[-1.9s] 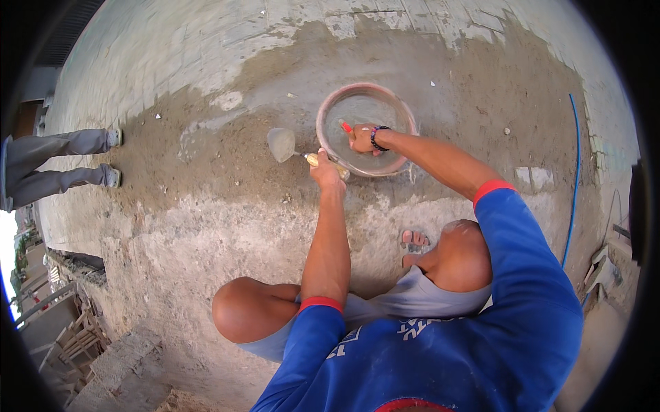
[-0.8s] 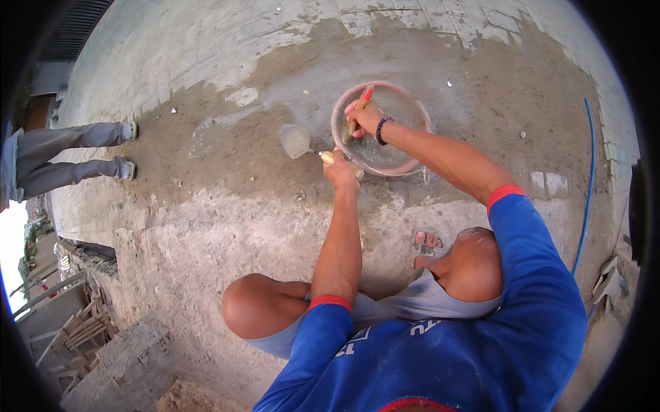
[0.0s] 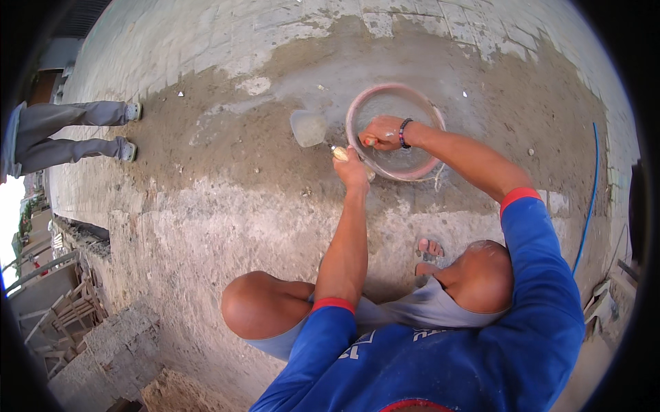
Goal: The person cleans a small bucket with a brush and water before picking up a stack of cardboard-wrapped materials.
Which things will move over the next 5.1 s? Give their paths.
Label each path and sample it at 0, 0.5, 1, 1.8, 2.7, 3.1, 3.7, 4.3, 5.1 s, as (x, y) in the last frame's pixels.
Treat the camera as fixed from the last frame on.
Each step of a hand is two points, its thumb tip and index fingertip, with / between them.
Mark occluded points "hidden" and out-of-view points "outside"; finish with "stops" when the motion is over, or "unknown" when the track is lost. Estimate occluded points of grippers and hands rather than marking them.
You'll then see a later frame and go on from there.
paintbrush with red-tipped handle: (371, 141) (403, 123) (386, 116) (381, 115) (405, 112) (380, 130) (395, 103) (370, 122) (381, 148)
right hand: (378, 146)/(372, 144) (405, 128)/(405, 127) (392, 115)/(386, 117) (381, 119)/(372, 116) (404, 110)/(401, 109) (375, 136)/(375, 136) (398, 105)/(396, 102) (367, 130)/(364, 127) (386, 150)/(384, 150)

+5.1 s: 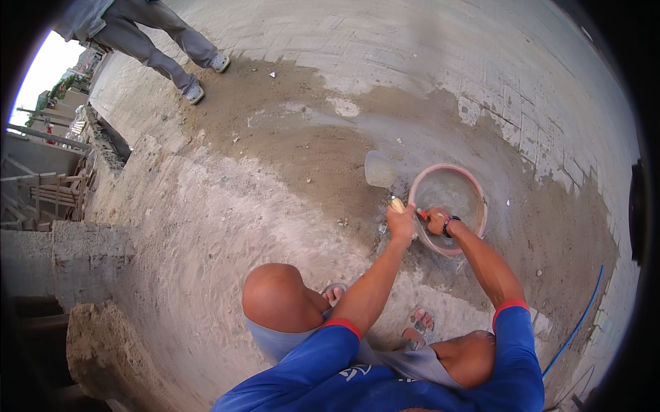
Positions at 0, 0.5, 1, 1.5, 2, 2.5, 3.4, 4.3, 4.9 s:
paintbrush with red-tipped handle: (428, 218) (452, 204) (444, 208) (457, 193) (444, 214) (437, 218) (448, 202) (439, 206) (436, 199)
right hand: (432, 222)/(429, 221) (452, 207)/(450, 203) (443, 210)/(441, 206) (454, 197)/(455, 191) (444, 219)/(440, 216) (437, 219)/(434, 217) (447, 212)/(449, 209) (436, 215)/(429, 209) (438, 205)/(437, 203)

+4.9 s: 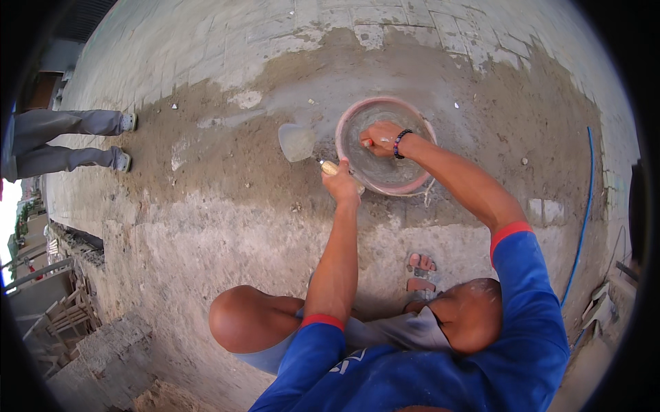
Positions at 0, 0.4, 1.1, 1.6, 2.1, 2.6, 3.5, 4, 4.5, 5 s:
small pink plastic bucket: (386, 145) (386, 145) (386, 145) (386, 145) (396, 143) (425, 140) (446, 153) (443, 154) (441, 154) (432, 151)
wooden-handled metal trowel: (304, 148) (304, 149) (307, 147) (304, 149) (327, 127) (377, 90) (413, 94) (413, 95) (409, 99) (397, 92)
paintbrush with red-tipped handle: (369, 142) (371, 146) (378, 150) (387, 138) (372, 159) (403, 137) (416, 132) (429, 125) (409, 132) (398, 150)
left hand: (346, 158)/(338, 161) (345, 158)/(338, 161) (349, 157)/(340, 160) (352, 159)/(340, 160) (365, 163)/(351, 153) (399, 144)/(383, 131) (407, 151)/(396, 133) (405, 150)/(395, 131) (398, 152)/(391, 133) (391, 146)/(384, 129)
right hand: (374, 147)/(372, 145) (378, 145)/(376, 143) (379, 159)/(376, 157) (393, 146)/(386, 144) (378, 163)/(375, 161) (404, 143)/(403, 138) (414, 139)/(413, 133) (420, 121)/(421, 117) (401, 130)/(398, 127) (404, 156)/(401, 151)

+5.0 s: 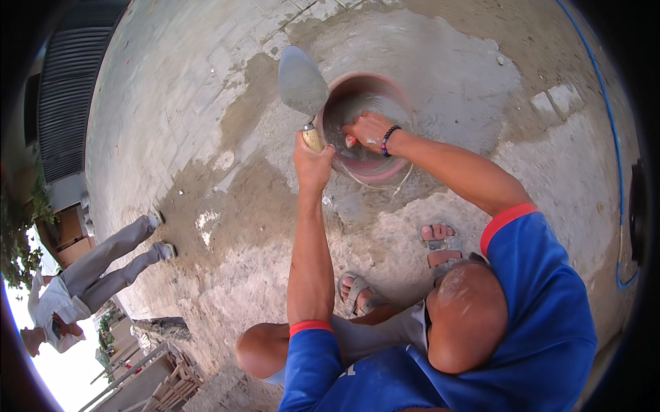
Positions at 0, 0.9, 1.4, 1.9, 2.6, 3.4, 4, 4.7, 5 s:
small pink plastic bucket: (366, 128) (364, 126) (371, 127) (374, 126) (367, 126) (378, 126) (384, 127) (375, 122) (380, 128)
wooden-handled metal trowel: (304, 94) (298, 94) (320, 91) (317, 90) (307, 93) (328, 83) (337, 78) (351, 77) (337, 76)
paintbrush with red-tipped handle: (352, 138) (368, 112) (360, 105) (360, 103) (354, 106) (380, 106) (388, 118) (389, 105) (368, 111)
left hand: (331, 144)/(316, 134) (328, 143)/(314, 136) (338, 145)/(324, 134) (333, 145)/(322, 137) (326, 146)/(313, 136) (338, 142)/(323, 130) (354, 137)/(336, 123) (360, 136)/(340, 117) (348, 136)/(332, 121)
right hand: (359, 140)/(356, 136) (363, 114)/(365, 118) (354, 104)/(353, 99) (356, 100)/(354, 95) (356, 100)/(353, 98) (376, 111)/(379, 109) (381, 123)/(381, 122) (384, 106)/(388, 105) (360, 113)/(358, 113)

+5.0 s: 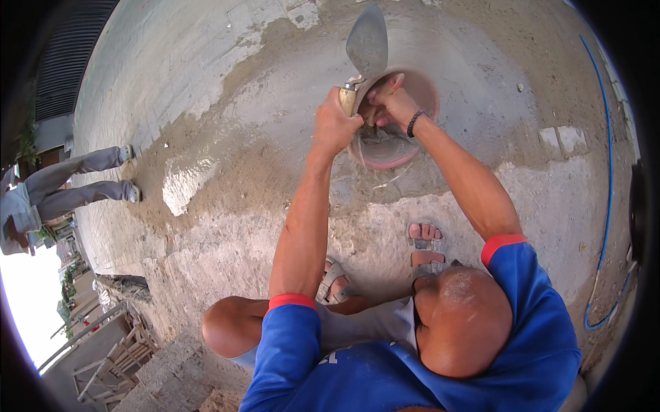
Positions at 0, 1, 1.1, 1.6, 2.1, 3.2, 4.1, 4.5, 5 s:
small pink plastic bucket: (394, 116) (389, 115) (398, 115) (396, 113) (394, 116) (379, 137) (377, 123) (367, 116) (385, 123)
wooden-handled metal trowel: (364, 55) (360, 53) (370, 53) (361, 52) (350, 59) (372, 64) (392, 75) (381, 67) (392, 65)
paintbrush with red-tipped handle: (383, 98) (381, 85) (386, 86) (361, 125) (377, 109) (366, 124) (385, 118) stops
left hand: (360, 116)/(346, 97) (350, 111)/(343, 94) (353, 110)/(347, 93) (362, 115)/(354, 101) (361, 123)/(353, 112) (354, 127)/(341, 111) (363, 134)/(348, 119) (358, 130)/(344, 119) (370, 134)/(356, 123)
right hand: (374, 98)/(372, 97) (373, 88)/(373, 88) (371, 88)/(366, 85) (370, 125)/(371, 123) (379, 107)/(376, 100) (367, 131)/(363, 123) (379, 124)/(377, 110) (384, 117)/(381, 102) (385, 115)/(385, 107)

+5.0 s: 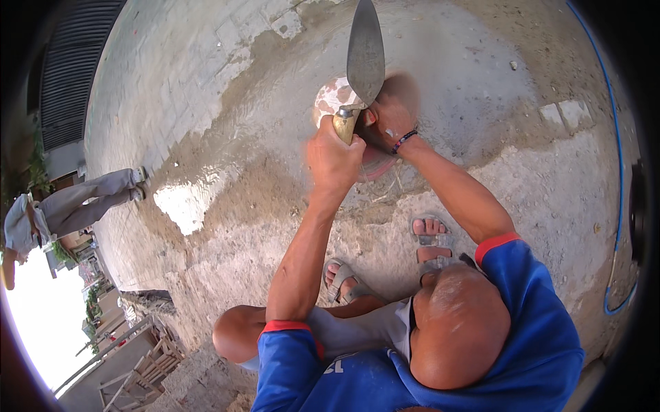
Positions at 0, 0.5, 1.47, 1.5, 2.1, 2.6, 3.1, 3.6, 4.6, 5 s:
small pink plastic bucket: (366, 124) (372, 119) (357, 115) (360, 113) (339, 92) (315, 79) (304, 74) (266, 69) (278, 75) (322, 78)
wooden-handled metal trowel: (363, 65) (366, 76) (315, 69) (314, 69) (354, 75) (290, 74) (245, 83) (339, 84) (264, 81) (304, 73)
paintbrush with red-tipped handle: (371, 115) (367, 108) (358, 91) (360, 90) (363, 86) (367, 82) (363, 61) (345, 129) (441, 98) (355, 110)
left hand: (353, 137)/(337, 128) (353, 139)/(339, 131) (318, 135)/(308, 127) (320, 134)/(310, 126) (320, 132)/(310, 120) (285, 131)/(267, 120) (267, 132)/(247, 118) (277, 127)/(260, 125) (262, 135)/(246, 131) (292, 134)/(278, 126)
right hand: (372, 114)/(371, 106) (370, 103)/(374, 101) (344, 102)/(337, 95) (341, 100)/(335, 96) (350, 81)/(354, 76) (355, 75)/(351, 63) (347, 65)/(343, 55) (335, 124)/(331, 120) (437, 105)/(437, 101) (350, 112)/(348, 107)

